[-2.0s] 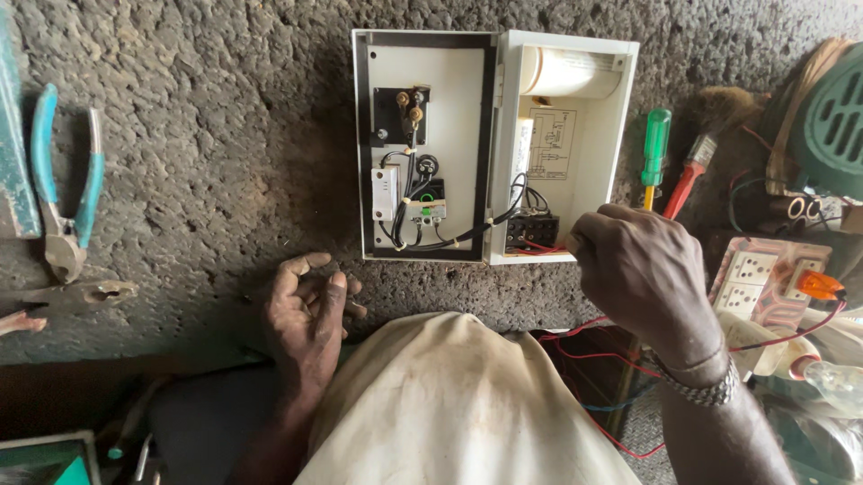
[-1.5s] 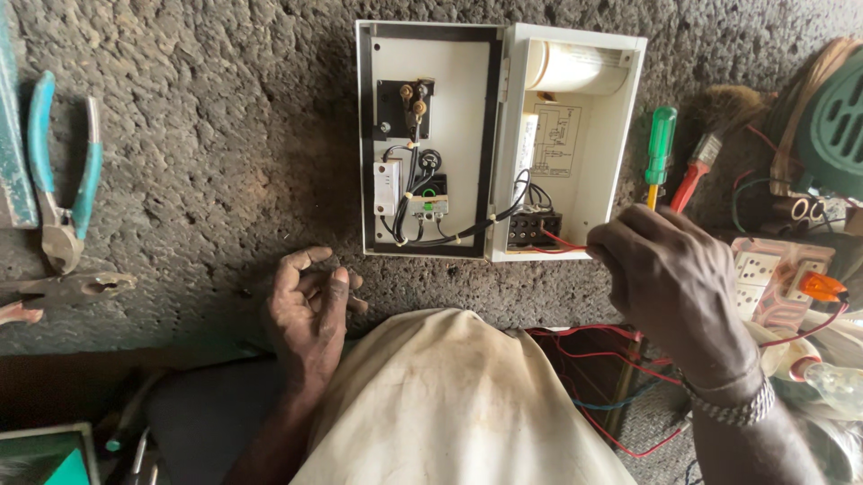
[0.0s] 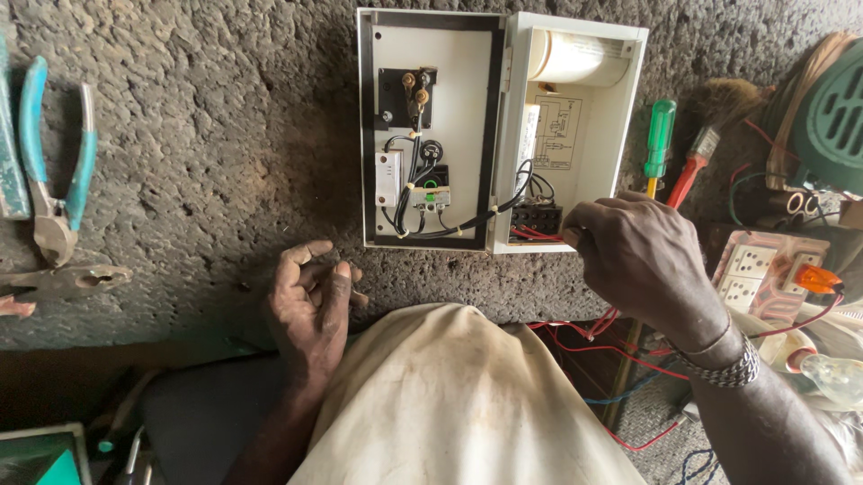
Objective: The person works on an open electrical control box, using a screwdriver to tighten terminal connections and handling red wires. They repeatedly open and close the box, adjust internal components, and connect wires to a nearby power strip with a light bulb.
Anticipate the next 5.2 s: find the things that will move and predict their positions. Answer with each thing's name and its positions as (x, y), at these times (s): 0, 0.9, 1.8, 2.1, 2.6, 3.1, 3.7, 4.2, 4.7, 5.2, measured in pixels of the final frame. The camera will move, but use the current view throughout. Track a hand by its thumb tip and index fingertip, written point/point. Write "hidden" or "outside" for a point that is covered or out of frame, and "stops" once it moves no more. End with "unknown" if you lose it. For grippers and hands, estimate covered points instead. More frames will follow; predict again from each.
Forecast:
left hand: (343, 265)/(329, 246) (343, 264)/(329, 244) (341, 261)/(328, 236) (356, 257)/(339, 222) (346, 231)/(336, 193) (342, 229)/(329, 192) (345, 230)/(337, 198) (352, 206)/(370, 196) (359, 163)/(381, 154) (362, 165)/(381, 149)
right hand: (569, 227)/(573, 231) (581, 231)/(592, 242) (593, 233)/(599, 250) (588, 229)/(595, 244) (597, 230)/(598, 249) (605, 241)/(605, 254) (596, 221)/(605, 242) (595, 223)/(605, 242) (596, 231)/(603, 241) (591, 231)/(600, 239)

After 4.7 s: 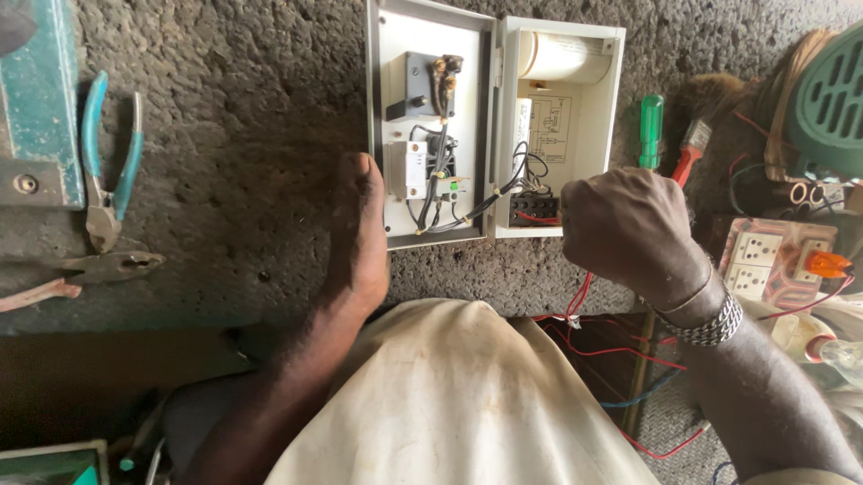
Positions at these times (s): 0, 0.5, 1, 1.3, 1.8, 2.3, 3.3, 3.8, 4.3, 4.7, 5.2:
left hand: (364, 162)/(384, 160) (367, 167)/(384, 157) (379, 170)/(404, 155) (385, 170)/(407, 156) (385, 166)/(404, 153) (389, 166)/(403, 154) (389, 165)/(406, 151) (387, 162)/(406, 150) (382, 160)/(411, 143) (379, 161)/(409, 148) (379, 165)/(410, 150)

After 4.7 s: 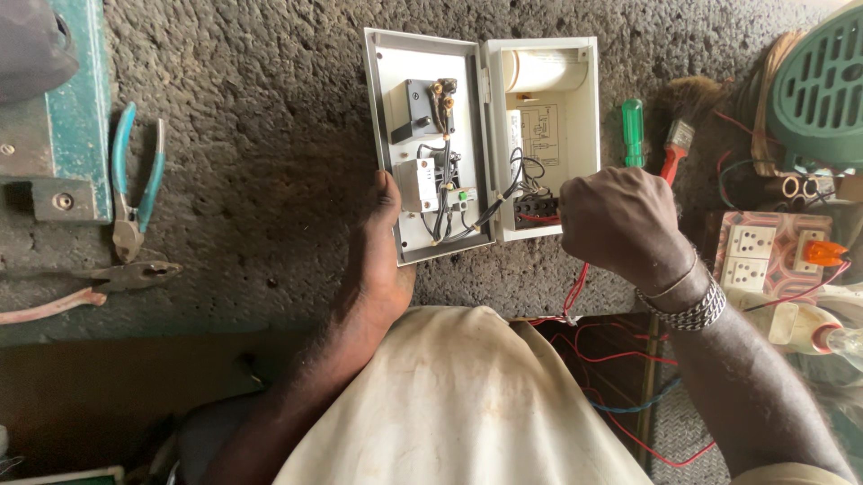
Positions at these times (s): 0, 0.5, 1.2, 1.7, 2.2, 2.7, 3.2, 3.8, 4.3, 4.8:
white control box with hinged lid: (487, 143) (484, 145) (485, 142) (481, 144) (480, 143) (480, 142) (481, 145) (485, 132) (527, 118) (527, 107)
pair of red test wires: (550, 218) (546, 223) (549, 218) (548, 220) (547, 220) (546, 218) (554, 219) (662, 271) (733, 277) (739, 283)
left hand: (381, 181)/(411, 168) (381, 185)/(411, 170) (375, 180)/(408, 165) (371, 182)/(405, 169) (368, 181)/(403, 167) (370, 182)/(404, 164) (376, 182)/(386, 159) (393, 158)/(399, 134) (532, 219)/(535, 178) (559, 236)/(579, 212)
right hand: (584, 213)/(592, 225) (576, 215)/(588, 226) (584, 220)/(590, 228) (578, 215)/(586, 225) (579, 212)/(588, 226) (578, 216)/(586, 224) (594, 209)/(595, 231) (681, 276)/(682, 277) (756, 293)/(740, 299) (755, 297)/(739, 304)

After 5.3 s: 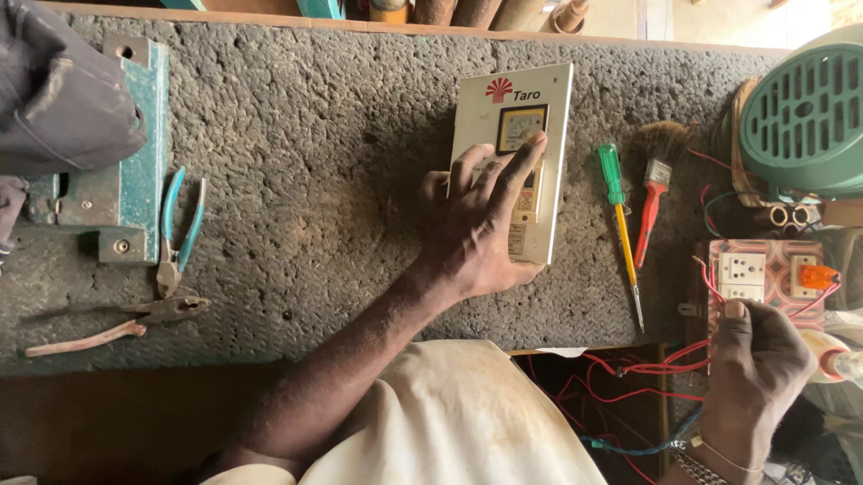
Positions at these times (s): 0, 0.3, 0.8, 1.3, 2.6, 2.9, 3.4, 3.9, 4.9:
white control box with hinged lid: (510, 164) (511, 165) (514, 163) (466, 165) (468, 181) stops
pair of red test wires: (715, 290) (711, 290) (706, 288) (690, 282) (555, 265) (539, 263) (542, 254) (521, 251) (511, 247)
left hand: (537, 266)/(528, 139) (536, 267)/(541, 143) (538, 264)/(534, 159) (392, 233)/(370, 221) (539, 323)/(531, 306) (533, 331)/(520, 311) (382, 301)/(376, 302) (359, 302)/(354, 299) (358, 296)/(355, 292)
right hand: (733, 304)/(721, 318) (730, 303)/(717, 316) (725, 302)/(713, 313) (713, 295)/(702, 302) (565, 288)/(563, 284) (550, 287)/(553, 289) (559, 249)/(562, 250) (542, 240)/(541, 245) (526, 232)/(531, 237)

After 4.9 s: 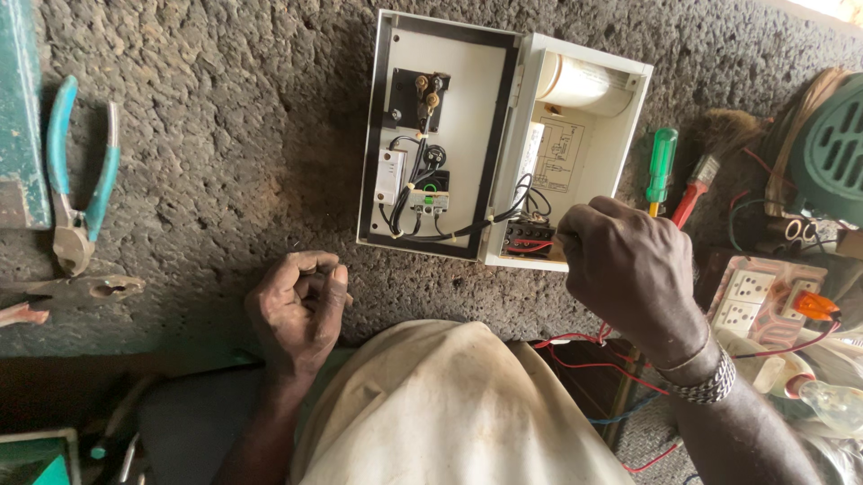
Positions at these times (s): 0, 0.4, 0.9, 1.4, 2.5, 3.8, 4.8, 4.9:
pair of red test wires: (541, 245) (546, 245) (638, 293) (585, 312) (501, 271) (451, 227) (533, 280) (541, 287)
orange plug: (816, 306) (816, 306) (816, 306) (816, 306) hidden hidden (805, 289) (809, 285)
left hand: (340, 267)/(335, 260) (339, 267)/(334, 260) (377, 284)/(374, 291) (591, 335)/(593, 333) (500, 277)/(504, 285) (466, 248)/(469, 253) (533, 290)/(537, 300) (541, 296)/(542, 309)
right hand: (566, 233)/(568, 238) (576, 230)/(579, 237) (666, 312)/(663, 302) (586, 356)/(593, 351) (813, 308)/(839, 298) (812, 286)/(831, 276) (794, 303)/(812, 303) (792, 301)/(806, 305)

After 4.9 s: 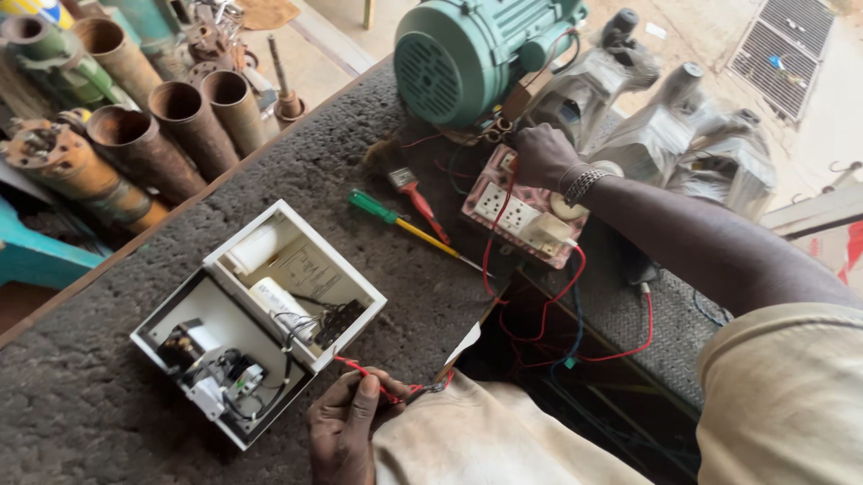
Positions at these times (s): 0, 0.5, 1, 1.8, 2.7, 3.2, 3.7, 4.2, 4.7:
white control box with hinged lid: (256, 323) (256, 323) (256, 323) (256, 323) (256, 323) (256, 323) (256, 323) (251, 337) (239, 324)
pair of red test wires: (365, 375) (359, 373) (357, 375) (381, 379) (342, 376) (347, 359) (327, 396) (294, 421) (294, 432)
orange plug: (510, 162) (494, 132) (435, 195) stops
left hand: (370, 380)/(385, 381) (360, 380)/(379, 380) (361, 392)/(367, 394) (389, 390)/(382, 392) (356, 388)/(358, 385) (367, 374)/(374, 370) (336, 403)/(337, 392) (297, 421)/(291, 412) (305, 439)/(301, 445)
right hand: (524, 172)/(532, 163) (496, 136)/(507, 129) (400, 358)/(383, 333) (407, 300)/(403, 308) (379, 382)/(375, 375) (382, 385)/(376, 377) (379, 403)/(377, 396) (354, 365)/(339, 321) (370, 280)/(366, 268)

